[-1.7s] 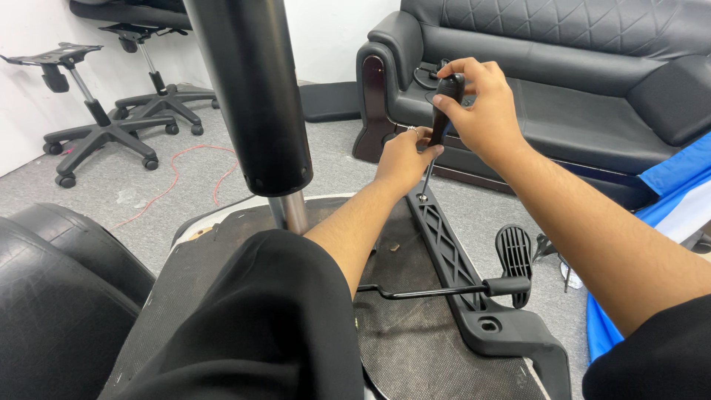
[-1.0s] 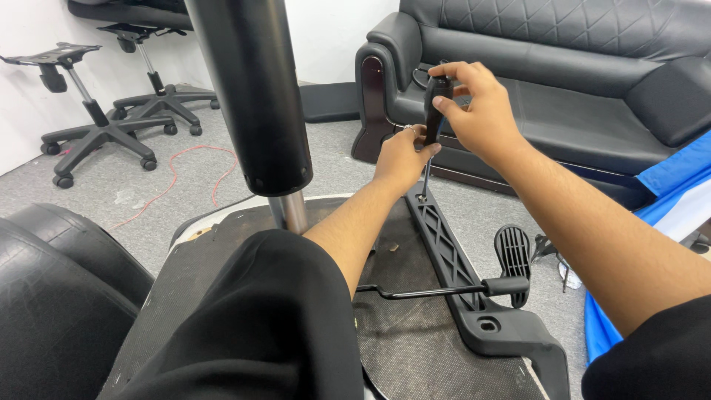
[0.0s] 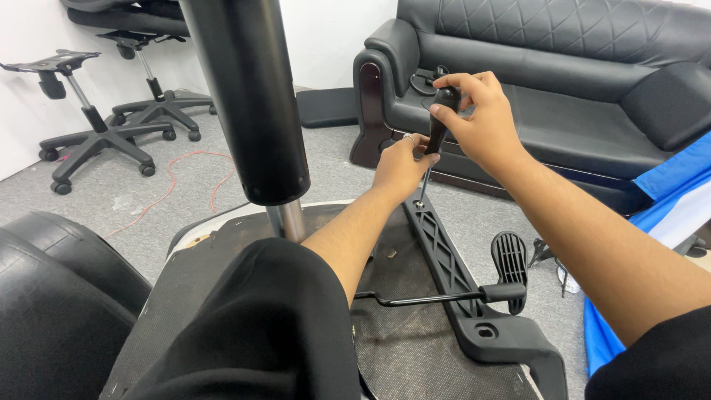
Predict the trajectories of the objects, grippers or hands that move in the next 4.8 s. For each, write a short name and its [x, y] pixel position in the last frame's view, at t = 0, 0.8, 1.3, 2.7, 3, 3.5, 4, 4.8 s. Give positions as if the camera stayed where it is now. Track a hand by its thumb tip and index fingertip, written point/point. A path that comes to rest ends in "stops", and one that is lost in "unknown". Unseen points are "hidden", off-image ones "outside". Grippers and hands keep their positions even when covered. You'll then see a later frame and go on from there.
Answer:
left hand: [437, 157]/[432, 147] [436, 156]/[431, 144] [437, 157]/[429, 149] [435, 149]/[433, 130] [436, 145]/[436, 126] [435, 148]/[432, 132] [434, 148]/[431, 137] [434, 152]/[428, 141]
right hand: [437, 112]/[438, 86] [443, 108]/[442, 81] [437, 109]/[436, 79] [438, 104]/[440, 77] [446, 98]/[442, 74] [433, 107]/[443, 78] [430, 110]/[438, 81] [424, 109]/[432, 81]

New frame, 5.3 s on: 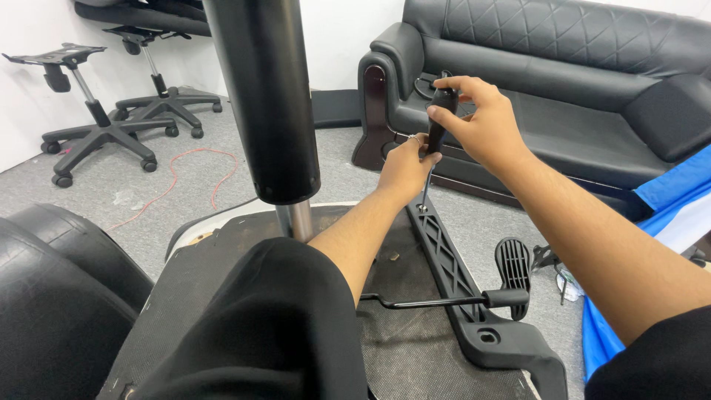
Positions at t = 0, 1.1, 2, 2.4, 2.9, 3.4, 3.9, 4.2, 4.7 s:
right hand: [434, 113]/[437, 86] [434, 111]/[432, 83] [430, 115]/[435, 86] [432, 112]/[437, 91] [443, 104]/[441, 84] [445, 103]/[444, 72] [441, 107]/[442, 78] [434, 109]/[437, 81] [442, 105]/[437, 78]

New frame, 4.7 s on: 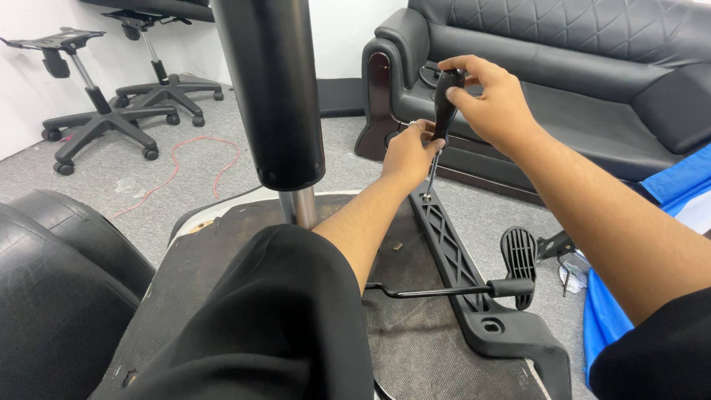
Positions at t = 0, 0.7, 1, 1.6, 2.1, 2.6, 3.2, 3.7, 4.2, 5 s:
right hand: [449, 95]/[444, 66] [440, 99]/[447, 68] [449, 95]/[448, 66] [437, 104]/[450, 66] [434, 104]/[452, 65] [445, 99]/[445, 63] stops

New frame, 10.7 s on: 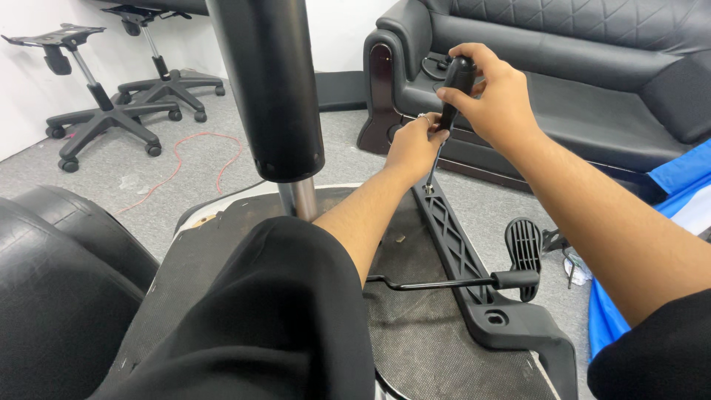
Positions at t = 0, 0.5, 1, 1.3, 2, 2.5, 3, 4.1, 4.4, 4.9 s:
black-handled screwdriver: [448, 114] [447, 114] [441, 114] [443, 113] [444, 112] [441, 112] [444, 113] [392, 96] [397, 99] [397, 104]
left hand: [446, 133]/[444, 121] [443, 132]/[443, 122] [444, 132]/[439, 118] [443, 129]/[440, 118] [442, 128]/[442, 118] [438, 129]/[438, 119] [440, 131]/[440, 120] [401, 105]/[392, 108] [403, 108]/[391, 109] [405, 113]/[390, 112]
right hand: [439, 96]/[454, 53] [437, 96]/[451, 51] [440, 97]/[444, 48] [446, 95]/[441, 48] [438, 93]/[459, 52] [446, 93]/[443, 52] [449, 96]/[449, 55] [442, 177]/[446, 170] [434, 193]/[440, 179] [431, 195]/[436, 186]

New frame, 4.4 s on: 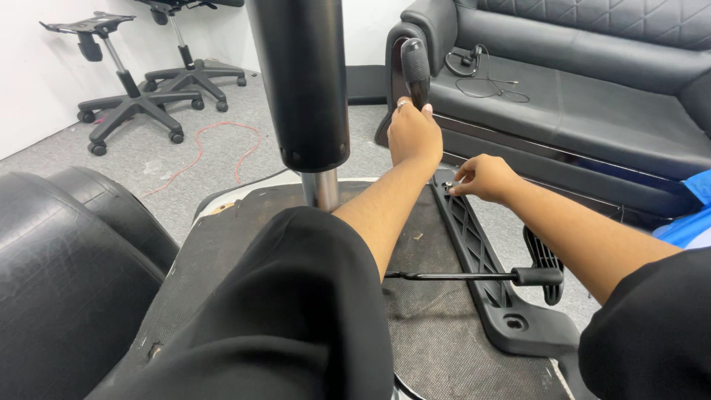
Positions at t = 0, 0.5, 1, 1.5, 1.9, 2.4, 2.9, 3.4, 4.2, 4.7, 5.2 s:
black-handled screwdriver: [420, 97] [419, 102] [420, 112] stops
left hand: [426, 106]/[413, 106] [427, 111]/[411, 109] [426, 121]/[413, 122] [424, 124]/[412, 124] [423, 122]/[411, 122] [426, 121]/[413, 123] stops
right hand: [452, 193]/[459, 180] [449, 196]/[454, 186] [449, 197]/[448, 188] [446, 197]/[451, 187] [448, 196]/[451, 183] [450, 194]/[446, 187] [448, 193]/[451, 185] [447, 193]/[453, 185] [449, 189]/[445, 185] [447, 190]/[448, 184] [448, 190]/[451, 184]

